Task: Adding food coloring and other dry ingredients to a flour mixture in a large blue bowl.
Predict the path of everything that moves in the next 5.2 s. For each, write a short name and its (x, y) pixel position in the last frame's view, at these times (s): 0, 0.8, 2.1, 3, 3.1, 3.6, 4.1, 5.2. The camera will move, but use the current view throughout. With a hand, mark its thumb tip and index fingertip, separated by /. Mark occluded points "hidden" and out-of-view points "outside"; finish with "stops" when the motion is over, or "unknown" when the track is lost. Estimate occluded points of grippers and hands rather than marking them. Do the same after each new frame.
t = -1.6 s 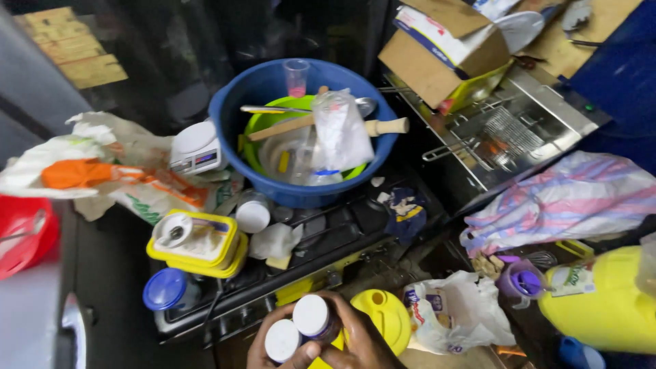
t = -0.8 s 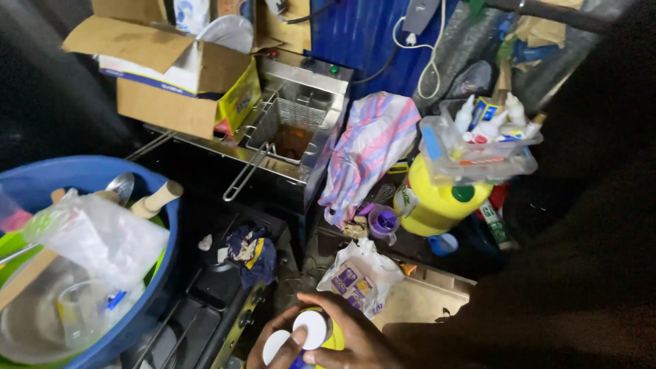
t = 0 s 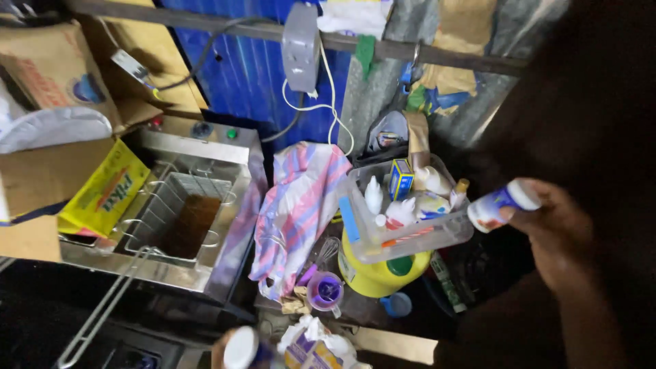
white-lidded jar with blue label: (248, 351) (391, 168) (377, 178) (377, 178) (377, 178) (377, 178) (377, 178) hidden
white-lidded jar with blue label: (503, 205) (525, 171) (424, 195) (398, 191) (398, 191) (398, 191) (398, 191) hidden
yellow food coloring squeeze bottle: (434, 180) (434, 180) (434, 180) (434, 180) (434, 180) (449, 154) (338, 280) hidden
small white bottle cap: hidden (421, 167) (421, 167) (421, 167) (421, 167) (463, 131) (338, 241) hidden
left hand: (276, 350)/(251, 322) (399, 172)/(394, 150) (395, 195)/(377, 156) (387, 242)/(359, 196) (389, 241)/(354, 202) (345, 278)/(317, 245) (252, 363)/(235, 345) unknown
right hand: (502, 212)/(514, 187) (532, 174)/(535, 149) (430, 203)/(430, 172) (481, 195)/(479, 174) (458, 194)/(464, 171) (445, 166)/(453, 149) (346, 294)/(322, 265) unknown

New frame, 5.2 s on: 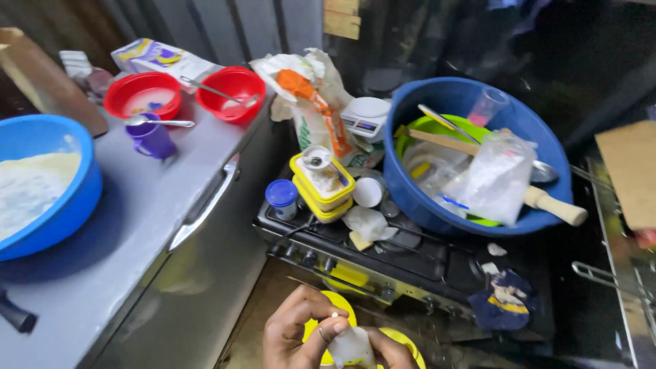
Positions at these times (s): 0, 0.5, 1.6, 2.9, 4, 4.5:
yellow food coloring squeeze bottle: (351, 347) (258, 284) (79, 141) outside outside outside
small white bottle cap: (335, 318) (226, 254) outside outside outside outside
left hand: (346, 317)/(345, 317) (232, 257)/(251, 252) outside outside outside outside

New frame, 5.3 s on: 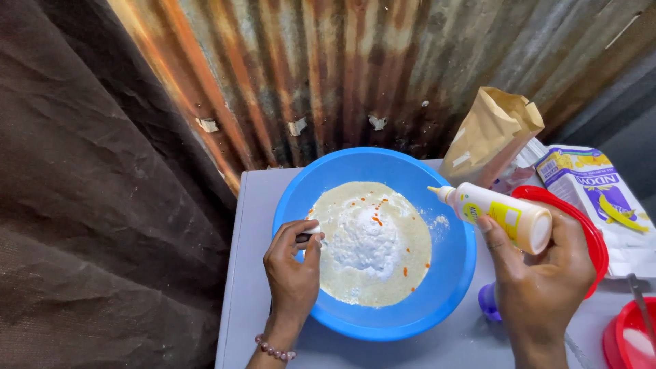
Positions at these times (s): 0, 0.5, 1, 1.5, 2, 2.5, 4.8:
yellow food coloring squeeze bottle: (498, 216) (426, 242) (466, 269) (513, 348) outside outside hidden
small white bottle cap: (313, 231) (304, 231) (318, 235) (445, 286) outside outside hidden
left hand: (316, 236)/(318, 226) (311, 234)/(311, 225) (324, 240)/(325, 229) (460, 293)/(458, 288) outside outside unknown
right hand: (486, 219)/(524, 206) (414, 257)/(441, 234) (464, 279)/(494, 266) outside/(529, 347) outside outside unknown

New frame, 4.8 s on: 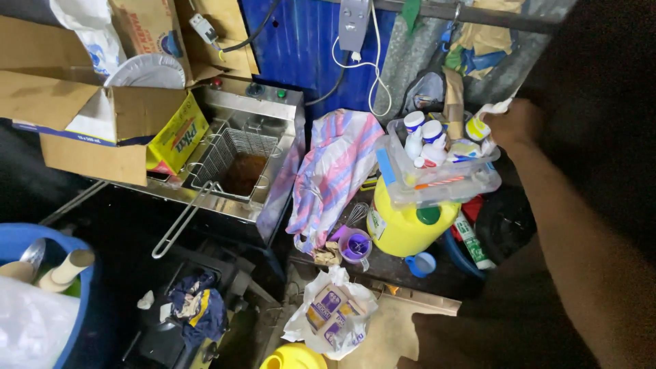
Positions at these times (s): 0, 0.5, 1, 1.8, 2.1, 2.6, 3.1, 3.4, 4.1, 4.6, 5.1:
yellow food coloring squeeze bottle: (481, 124) (464, 121) hidden hidden hidden hidden hidden hidden hidden hidden hidden
translucent white plastic bag: (31, 326) (31, 326) (31, 326) (31, 326) (16, 316) (6, 242) outside outside outside outside outside
right hand: (481, 118)/(499, 114) (470, 122)/(472, 108) (331, 183)/(331, 183) outside outside/(7, 296) outside outside outside outside/(17, 337) outside outside

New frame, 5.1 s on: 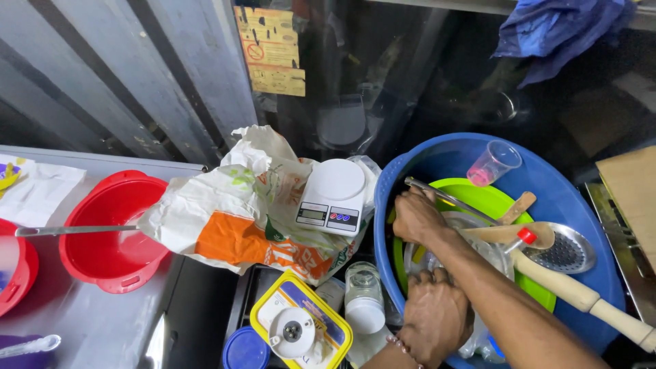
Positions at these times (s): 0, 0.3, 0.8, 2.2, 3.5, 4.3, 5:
translucent white plastic bag: (474, 328) (479, 323) (477, 303) hidden hidden hidden hidden
small blue and yellow box: (393, 215) (400, 197) (433, 186) outside outside stops
left hand: (465, 308)/(453, 284) (466, 308)/(454, 280) (456, 276)/(441, 269) outside outside outside outside
right hand: (405, 219)/(401, 216) (393, 213)/(399, 179) (440, 196)/(457, 161) outside outside outside outside

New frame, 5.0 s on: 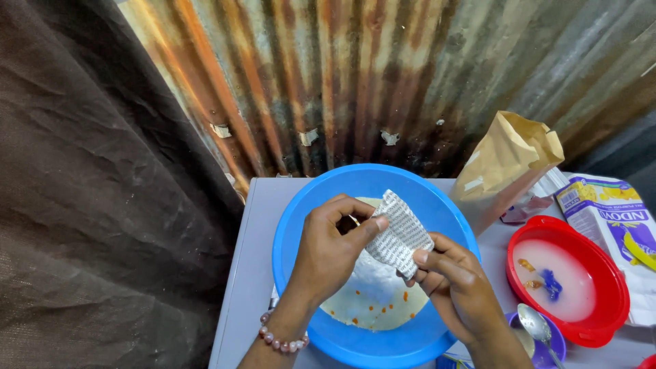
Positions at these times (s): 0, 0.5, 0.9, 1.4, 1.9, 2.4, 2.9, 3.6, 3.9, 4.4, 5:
printed white powder sachet: (398, 235) (407, 220) (403, 212) (405, 201) (406, 206) (406, 216) (428, 202) (423, 219) (462, 208) (463, 218) (431, 258)
left hand: (387, 218)/(381, 224) (388, 210)/(375, 210) (358, 210)/(362, 202) (309, 217)/(311, 210) (302, 216)/(306, 210) (305, 214)/(308, 210) (304, 214)/(308, 209) (305, 213)/(308, 208) (305, 215)/(308, 210) (311, 213)/(315, 209) (420, 227)/(427, 231)
right hand: (416, 255)/(402, 240) (429, 226)/(425, 210) (429, 211)/(424, 189) (426, 208)/(426, 179) (429, 214)/(430, 190) (427, 219)/(425, 207) (454, 210)/(460, 197) (443, 221)/(447, 212) (481, 221)/(495, 212) (476, 240)/(476, 233) (441, 256)/(415, 256)

